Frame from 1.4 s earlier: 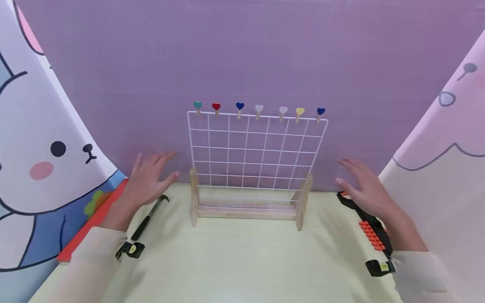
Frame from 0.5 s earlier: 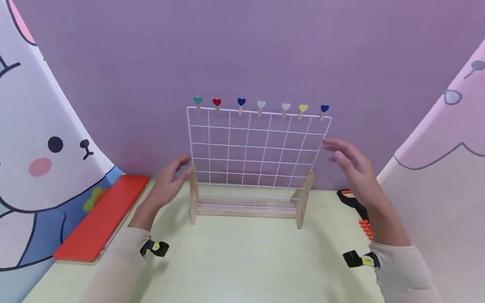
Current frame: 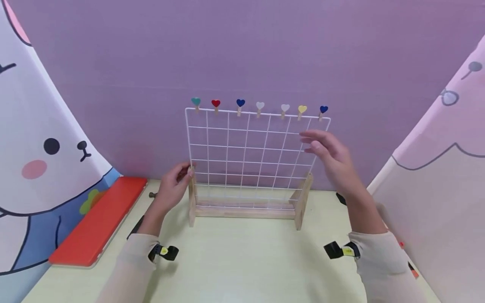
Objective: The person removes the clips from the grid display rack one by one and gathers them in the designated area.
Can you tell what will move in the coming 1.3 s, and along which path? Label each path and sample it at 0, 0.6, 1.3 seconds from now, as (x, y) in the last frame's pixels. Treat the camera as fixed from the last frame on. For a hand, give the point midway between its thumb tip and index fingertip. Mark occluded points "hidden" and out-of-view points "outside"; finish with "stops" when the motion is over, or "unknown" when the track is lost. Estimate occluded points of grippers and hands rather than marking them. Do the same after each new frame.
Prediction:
right hand: (308, 139) (280, 131) (251, 109)

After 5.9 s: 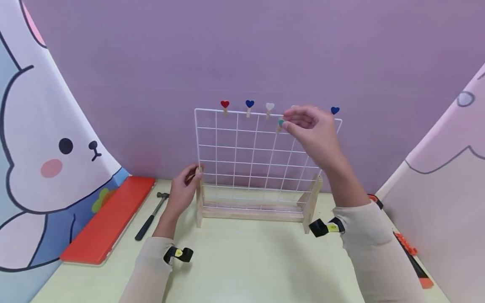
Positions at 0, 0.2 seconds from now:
teal heart clip: (280, 125) (287, 133)
right hand: (282, 120) (288, 130)

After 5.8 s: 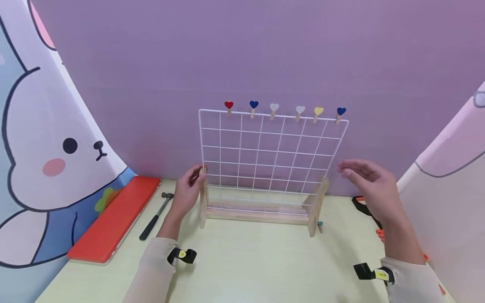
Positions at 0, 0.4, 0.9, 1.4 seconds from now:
right hand: (342, 169) (338, 154) (327, 138) (313, 126)

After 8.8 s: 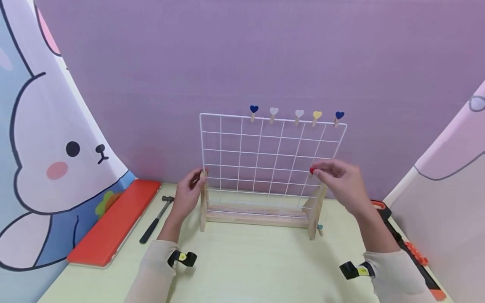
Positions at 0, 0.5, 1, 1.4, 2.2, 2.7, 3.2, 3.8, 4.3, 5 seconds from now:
red heart clip: (311, 172) (325, 197) (331, 214) (332, 220) (331, 228) stops
right hand: (312, 171) (325, 196) (331, 211) (332, 217) (330, 227) (328, 227) (326, 225) (327, 226) (339, 213) (361, 167)

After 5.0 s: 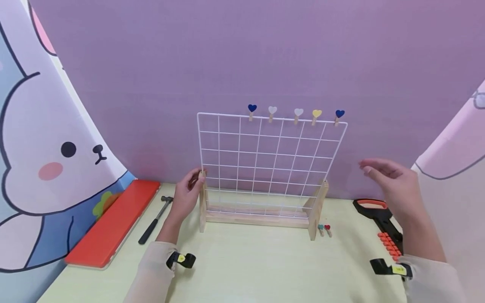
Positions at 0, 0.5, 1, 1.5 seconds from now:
right hand: (362, 167) (362, 135) (348, 109) (324, 92)

